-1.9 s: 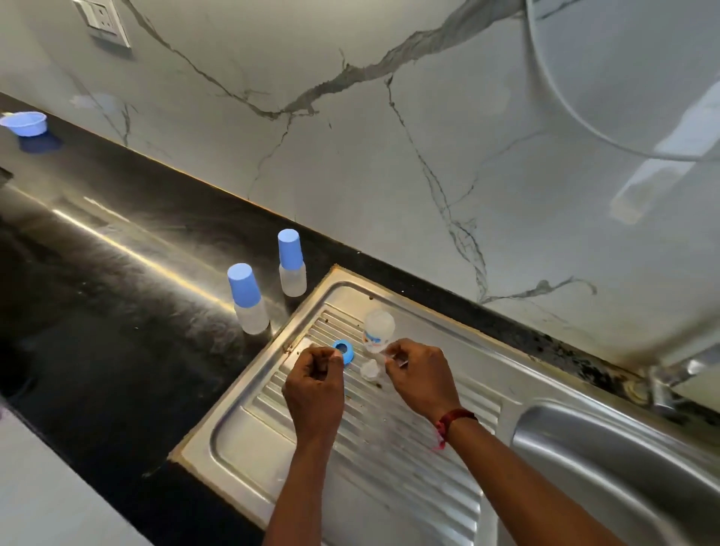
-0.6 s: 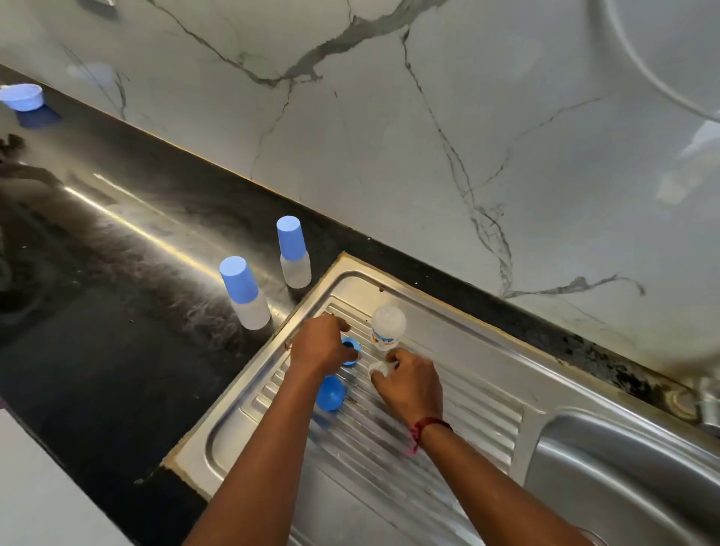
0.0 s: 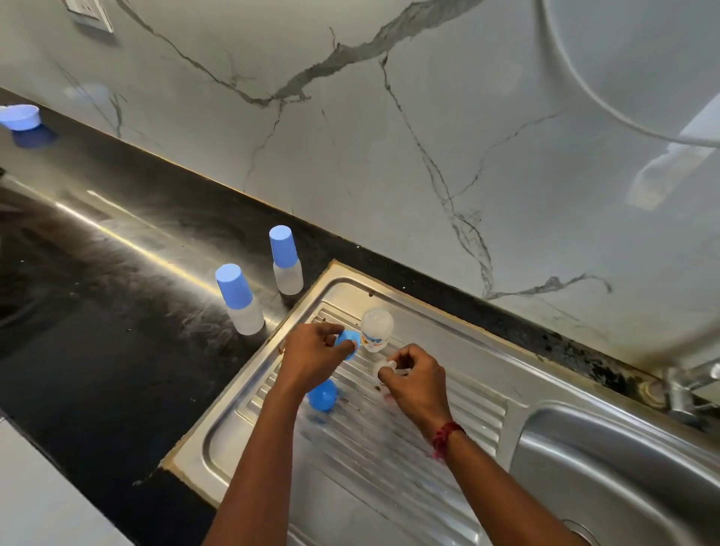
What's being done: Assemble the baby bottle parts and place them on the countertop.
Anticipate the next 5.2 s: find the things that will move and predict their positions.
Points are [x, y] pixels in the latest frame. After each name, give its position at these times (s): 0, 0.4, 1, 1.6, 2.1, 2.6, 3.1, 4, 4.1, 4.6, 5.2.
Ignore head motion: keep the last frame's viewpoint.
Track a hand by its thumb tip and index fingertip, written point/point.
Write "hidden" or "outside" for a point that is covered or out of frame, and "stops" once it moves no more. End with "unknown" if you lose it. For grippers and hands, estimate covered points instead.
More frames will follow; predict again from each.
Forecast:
blue bottle screw ring: [349, 342] [383, 374] [426, 407] [437, 416] [438, 422] [434, 425] [441, 431] [438, 430] [437, 429] [425, 418] [430, 428]
clear silicone bottle nipple: [385, 371] [421, 382] [452, 424] [448, 422] [438, 422] [435, 425] [440, 430] [436, 431] [435, 430] [420, 417] hidden
left hand: [352, 339]/[342, 327] [366, 372]/[381, 368] [413, 406]/[425, 399] [424, 414]/[433, 405] [427, 412]/[438, 411] [438, 420]/[437, 410] [442, 424]/[444, 417] [446, 428]/[426, 408] [447, 432]/[426, 408] [418, 409]/[434, 417] [436, 421]/[440, 411]
right hand: [379, 367]/[388, 364] [408, 401]/[418, 368] [457, 422]/[455, 413] [451, 417]/[454, 405] [436, 415]/[445, 405] [444, 419]/[442, 405] [451, 422]/[441, 411] [441, 420]/[435, 414] [438, 419]/[432, 411] [438, 430]/[429, 409] [442, 423]/[437, 415]

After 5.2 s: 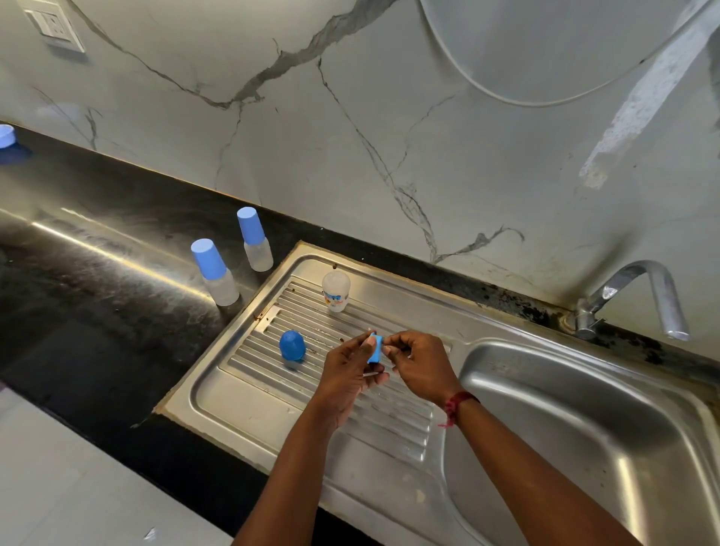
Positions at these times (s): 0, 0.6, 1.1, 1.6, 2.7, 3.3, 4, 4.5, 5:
blue bottle screw ring: [375, 349] [370, 346] [374, 339] [381, 345] [381, 352] [378, 346] [363, 354] [363, 338] [363, 340]
clear silicone bottle nipple: hidden hidden hidden [381, 347] [381, 351] [378, 345] [360, 354] [376, 344] [379, 351]
left hand: [377, 341]/[383, 337] [368, 335]/[378, 331] [378, 340]/[373, 337] [379, 351]/[366, 331] [377, 348]/[370, 338] [379, 340]/[367, 330] [371, 352]/[360, 340] [376, 345]/[370, 325] [374, 348]/[369, 330]
right hand: [385, 346]/[382, 342] [386, 341]/[380, 343] [380, 347]/[375, 342] [388, 348]/[385, 336] [380, 347]/[378, 339] [375, 341]/[377, 330] [385, 344]/[372, 326] [375, 344]/[372, 332] [385, 337]/[382, 338]

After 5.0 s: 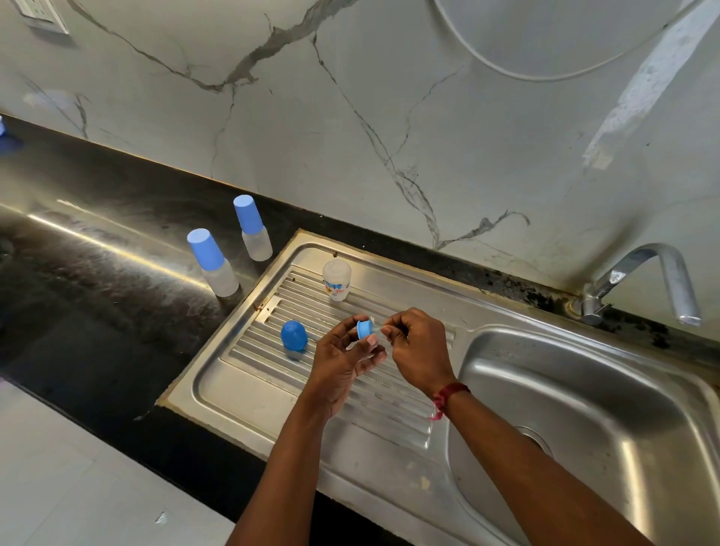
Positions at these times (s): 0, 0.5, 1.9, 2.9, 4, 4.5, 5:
blue bottle screw ring: [366, 330] [358, 331] [311, 273] [357, 345] [378, 338] [375, 335] [370, 335]
clear silicone bottle nipple: [381, 340] [375, 337] [423, 338] [394, 336] [379, 337] [375, 335] [371, 335]
left hand: [376, 337]/[371, 320] [367, 339]/[364, 322] [325, 272]/[306, 256] [388, 348]/[361, 333] [383, 332]/[381, 319] [377, 330]/[376, 319] [365, 326]/[368, 318]
right hand: [388, 327]/[385, 328] [380, 329]/[376, 329] [421, 334]/[416, 329] [394, 332]/[397, 327] [379, 332]/[384, 325] [379, 324]/[379, 321] [372, 324]/[373, 320]

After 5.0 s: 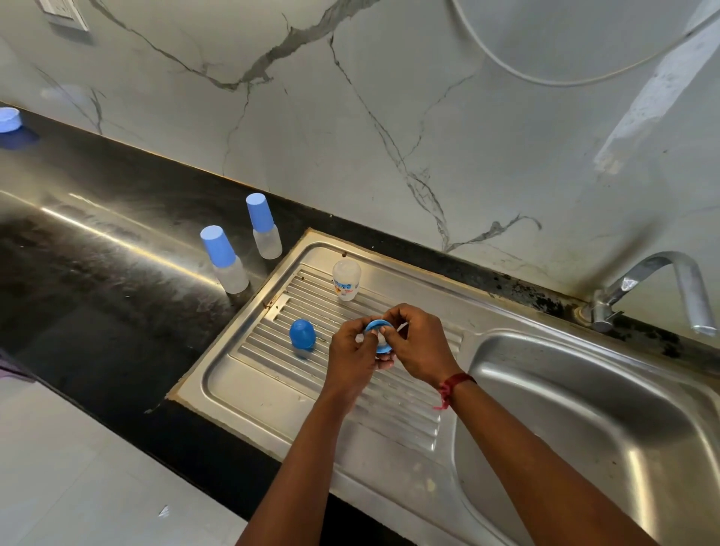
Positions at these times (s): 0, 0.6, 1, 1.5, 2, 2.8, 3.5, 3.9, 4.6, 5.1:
blue bottle screw ring: [379, 335] [367, 359] [378, 375] [392, 373] [388, 350] [369, 335] [367, 327] [364, 319] [370, 315] [373, 313]
clear silicone bottle nipple: [380, 335] [368, 359] [378, 375] [392, 373] [384, 352] [379, 340] [374, 329] [374, 321] stops
left hand: [375, 326]/[377, 319] [360, 348]/[361, 343] [376, 368]/[373, 358] [390, 369]/[388, 362] [384, 351]/[386, 336] [357, 321]/[375, 322] [372, 327]/[374, 311] [365, 316]/[370, 312] [369, 314]/[380, 317] [365, 310]/[379, 313]
right hand: [382, 325]/[383, 320] [373, 358]/[368, 349] [388, 372]/[378, 364] [391, 374]/[390, 361] [408, 354]/[400, 329] [380, 329]/[374, 318] [389, 324]/[383, 325] [383, 320]/[378, 310] [383, 323]/[382, 322] [381, 323]/[381, 324]

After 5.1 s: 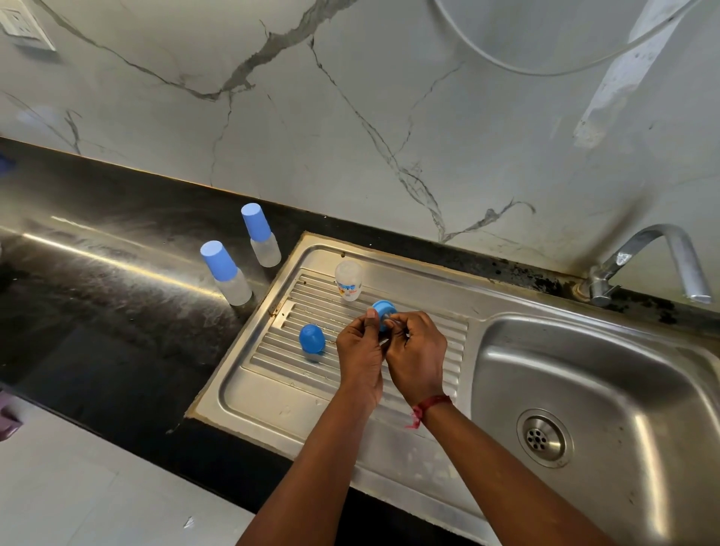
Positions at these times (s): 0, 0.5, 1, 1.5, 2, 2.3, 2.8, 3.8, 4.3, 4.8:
blue bottle screw ring: [382, 313] [383, 310] [388, 305] [384, 309] [384, 314] [387, 318] [384, 313] [393, 331] [387, 323] [388, 330]
clear silicone bottle nipple: [387, 319] [387, 315] [393, 310] [388, 314] [391, 316] [392, 320] [392, 317] [391, 326] [390, 331] [390, 339]
left hand: [375, 311]/[388, 313] [375, 308]/[388, 311] [388, 306]/[390, 308] [384, 314]/[379, 307] [383, 312]/[384, 307] [383, 316]/[380, 310] [378, 317]/[381, 310] [389, 324]/[391, 325] [381, 322]/[384, 317] [377, 327]/[386, 324]
right hand: [391, 322]/[391, 323] [391, 314]/[390, 318] [402, 312]/[399, 308] [389, 314]/[396, 303] [398, 318]/[396, 309] [401, 320]/[400, 318] [389, 321]/[398, 302] [408, 334]/[401, 326] [404, 316]/[399, 306] [397, 329]/[392, 316]

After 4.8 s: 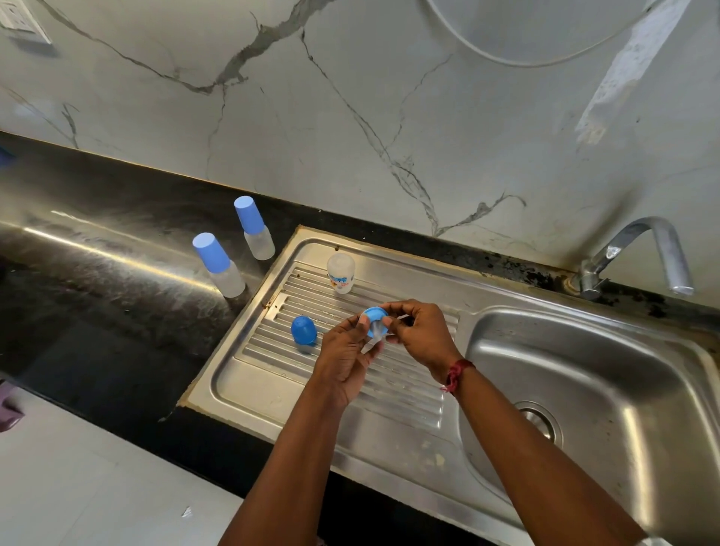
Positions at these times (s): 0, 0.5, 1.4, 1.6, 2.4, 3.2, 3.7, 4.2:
blue bottle screw ring: [376, 321] [371, 317] [376, 324] [376, 322] [381, 324] [373, 326] [372, 335] [372, 337]
left hand: [366, 318]/[375, 315] [363, 309]/[371, 308] [367, 315]/[374, 316] [373, 316]/[374, 313] [377, 311]/[366, 299] [371, 315]/[361, 298] [368, 318]/[353, 301] [367, 322]/[348, 310]
right hand: [385, 320]/[381, 308] [379, 319]/[373, 306] [386, 316]/[379, 313] [387, 315]/[383, 307] [388, 316]/[388, 313] [382, 322]/[379, 308] [384, 331]/[379, 323] [385, 341]/[380, 334]

